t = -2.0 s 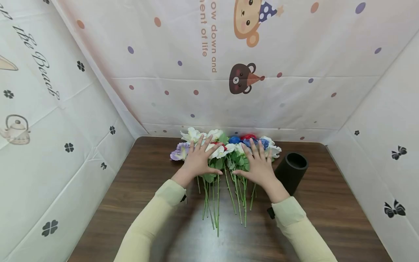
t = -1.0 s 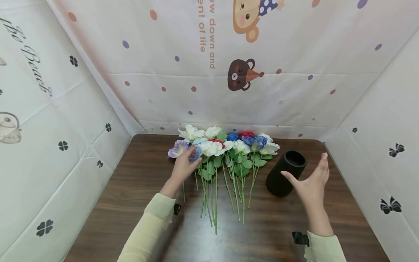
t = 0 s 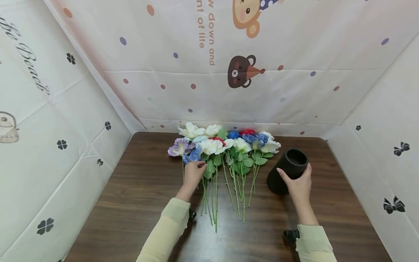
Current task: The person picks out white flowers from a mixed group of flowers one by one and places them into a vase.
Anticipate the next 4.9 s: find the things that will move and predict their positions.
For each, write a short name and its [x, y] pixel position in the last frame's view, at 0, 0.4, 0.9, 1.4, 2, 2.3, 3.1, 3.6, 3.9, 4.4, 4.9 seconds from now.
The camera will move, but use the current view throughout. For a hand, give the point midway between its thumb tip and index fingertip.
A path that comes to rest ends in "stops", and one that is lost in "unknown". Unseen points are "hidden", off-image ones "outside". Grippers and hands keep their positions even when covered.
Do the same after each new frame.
white iris with yellow center: [211, 147] [211, 147] [212, 147] [212, 146] [209, 142] [209, 141] [212, 133] [217, 123] [223, 115] [237, 102] [260, 95]
left hand: [207, 165] [209, 166] [210, 167] [210, 166] [211, 163] [212, 161] [211, 152] [215, 142] [221, 135] [234, 124] [255, 118]

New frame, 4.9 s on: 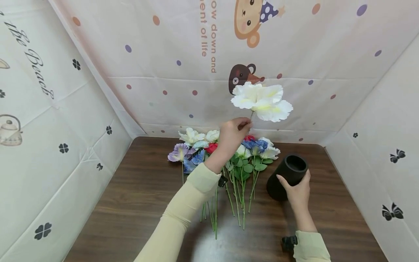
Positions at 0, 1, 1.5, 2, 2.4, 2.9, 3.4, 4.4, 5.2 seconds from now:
white iris with yellow center: [261, 102] [318, 117] [328, 132] [327, 141] [324, 153] [321, 167] [317, 169] [309, 171] [306, 167]
left hand: [255, 123] [304, 132] [317, 145] [315, 156] [312, 164] [307, 172] [304, 175] [299, 176] [250, 160]

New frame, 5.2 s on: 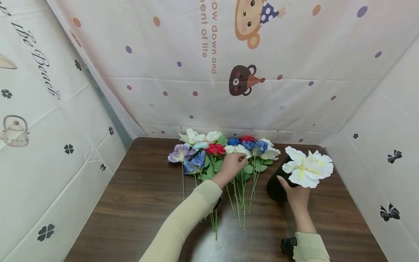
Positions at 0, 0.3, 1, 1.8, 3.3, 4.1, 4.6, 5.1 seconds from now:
white rose spray with bud: [230, 149] [230, 149] [229, 151] [229, 150] [226, 146] [237, 125] [251, 115] [263, 99]
left hand: [250, 160] [235, 172] [232, 173] [236, 174] [226, 161] [236, 148] [252, 139] [269, 122]

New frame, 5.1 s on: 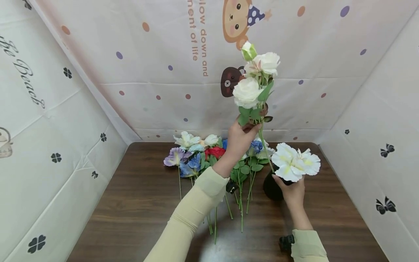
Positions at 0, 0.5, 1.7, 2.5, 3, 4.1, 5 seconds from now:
white rose spray with bud: [253, 98] [248, 94] [254, 116] [280, 130] [284, 128] [287, 132] [287, 132]
left hand: [260, 121] [258, 116] [268, 132] [284, 148] [284, 153] [266, 141] [240, 171]

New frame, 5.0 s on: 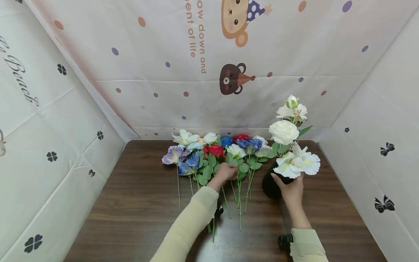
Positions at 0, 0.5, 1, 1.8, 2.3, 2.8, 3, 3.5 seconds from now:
large single white rose: [236, 151] [236, 151] [235, 151] [233, 143] [226, 129] [225, 114] [227, 107] [228, 102]
left hand: [239, 169] [238, 175] [241, 178] [237, 171] [235, 162] [243, 147] [250, 142] [256, 138]

